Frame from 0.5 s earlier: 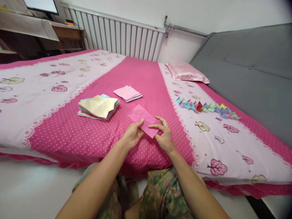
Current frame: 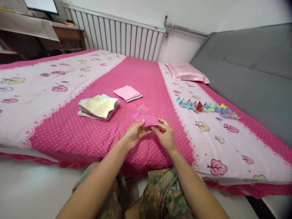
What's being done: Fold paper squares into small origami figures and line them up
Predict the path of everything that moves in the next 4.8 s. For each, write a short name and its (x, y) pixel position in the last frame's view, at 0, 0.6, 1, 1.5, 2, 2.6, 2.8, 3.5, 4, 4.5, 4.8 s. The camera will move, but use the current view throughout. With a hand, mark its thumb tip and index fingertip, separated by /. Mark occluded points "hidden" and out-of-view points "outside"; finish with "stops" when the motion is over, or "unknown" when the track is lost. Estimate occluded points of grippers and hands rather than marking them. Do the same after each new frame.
bright pink origami paper: (145, 117) (148, 117) (149, 115) (149, 119) (158, 122) (155, 128) (148, 124) (148, 123) (151, 122) stops
left hand: (146, 121)/(149, 122) (153, 126)/(154, 128) (149, 123)/(148, 125) (147, 120)/(148, 125) (152, 127)/(153, 126) (151, 130)/(154, 128) (144, 128)/(148, 124) (142, 126)/(151, 126) (153, 132)/(154, 125) (154, 130)/(141, 114) (154, 129)/(147, 116)
right hand: (153, 127)/(152, 124) (155, 126)/(158, 126) (154, 126)/(156, 126) (152, 129)/(153, 129) (155, 128)/(155, 124) (156, 127)/(158, 117) (158, 127)/(159, 114) (153, 131)/(151, 129) (155, 127)/(155, 127) (157, 125)/(164, 120) (158, 125)/(164, 120)

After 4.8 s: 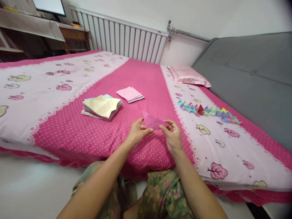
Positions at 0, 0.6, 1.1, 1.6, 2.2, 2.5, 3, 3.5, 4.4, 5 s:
bright pink origami paper: (153, 122) (154, 125) (153, 125) (153, 118) (158, 128) (158, 131) (159, 134) (158, 133) (152, 128) (154, 134)
left hand: (155, 130)/(149, 117) (157, 132)/(155, 131) (156, 133)/(154, 133) (150, 123)/(148, 125) (154, 125)/(152, 130) (155, 127)/(152, 131) (156, 127)/(154, 132) (163, 136)/(158, 122) (148, 126)/(153, 119) (156, 129)/(159, 127)
right hand: (160, 126)/(165, 122) (155, 130)/(156, 126) (161, 126)/(162, 130) (164, 126)/(165, 127) (167, 125)/(164, 122) (165, 125)/(164, 121) (154, 134)/(156, 122) (157, 130)/(159, 123) (152, 139)/(152, 122) (157, 129)/(162, 118)

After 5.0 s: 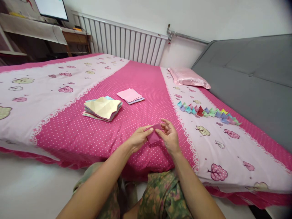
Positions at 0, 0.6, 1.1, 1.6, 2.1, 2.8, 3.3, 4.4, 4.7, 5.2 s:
bright pink origami paper: (154, 134) (154, 133) (152, 129) (151, 128) (151, 128) (151, 128) (151, 128) (151, 130) (153, 131) (155, 134)
left hand: (156, 129)/(159, 128) (151, 126)/(156, 125) (148, 124)/(153, 124) (146, 124)/(150, 124) (146, 125)/(150, 124) (145, 124)/(149, 124) (146, 125)/(150, 125) (148, 126)/(152, 126) (148, 127)/(152, 127) (154, 127)/(158, 130)
right hand: (157, 129)/(161, 119) (154, 131)/(156, 122) (157, 129)/(159, 123) (163, 129)/(158, 124) (158, 132)/(156, 126) (158, 133)/(156, 126) (159, 132)/(157, 127) (159, 130)/(157, 127) stops

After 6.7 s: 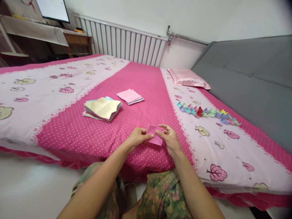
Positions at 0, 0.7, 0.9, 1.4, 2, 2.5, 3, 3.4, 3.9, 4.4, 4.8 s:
bright pink origami paper: (156, 135) (155, 130) (153, 129) (150, 142) (154, 126) (155, 129) stops
left hand: (156, 136)/(151, 139) (152, 129)/(149, 133) (151, 125)/(146, 130) (156, 132)/(151, 134) (153, 131)/(153, 129) (148, 130)/(151, 127) (150, 130)/(155, 126) (149, 127)/(154, 127) (148, 128)/(154, 127) (147, 128)/(154, 126) (150, 134)/(156, 126)
right hand: (157, 132)/(159, 126) (163, 126)/(161, 131) (159, 129)/(159, 128) (154, 141)/(153, 134) (157, 131)/(157, 128) (161, 129)/(159, 126) (164, 131)/(163, 128) stops

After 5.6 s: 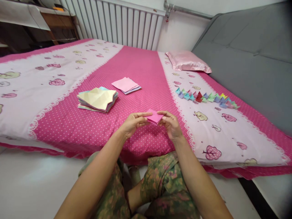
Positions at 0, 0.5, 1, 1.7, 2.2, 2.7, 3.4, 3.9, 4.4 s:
bright pink origami paper: (154, 117) (153, 117) (153, 115) (153, 120) (152, 123) (150, 126) (145, 123) (145, 124) (148, 124)
left hand: (149, 120)/(153, 114) (148, 118)/(152, 114) (149, 126)/(155, 115) (150, 117)/(151, 112) (153, 119)/(151, 124) (150, 117)/(142, 125) (144, 114)/(144, 117) (147, 117)/(147, 120) (150, 119)/(148, 125)
right hand: (162, 118)/(158, 113) (156, 121)/(156, 113) (157, 119)/(155, 115) (157, 117)/(160, 115) (154, 120)/(157, 114) (153, 119)/(155, 115) (153, 123)/(150, 116) (152, 121)/(152, 120) (154, 121)/(157, 116)

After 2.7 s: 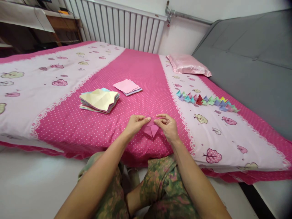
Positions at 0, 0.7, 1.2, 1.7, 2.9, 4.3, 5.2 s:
bright pink origami paper: (151, 127) (147, 124) (146, 126) (149, 126) (148, 125) (154, 120) (155, 121)
left hand: (152, 119)/(143, 127) (146, 116)/(146, 118) (148, 118)/(148, 122) (152, 120)/(149, 127) (146, 118)/(146, 122) (151, 121)/(150, 120) (153, 122)/(152, 116)
right hand: (155, 121)/(157, 117) (154, 124)/(151, 117) (154, 123)/(153, 121) (155, 122)/(158, 117) (159, 118)/(156, 116) stops

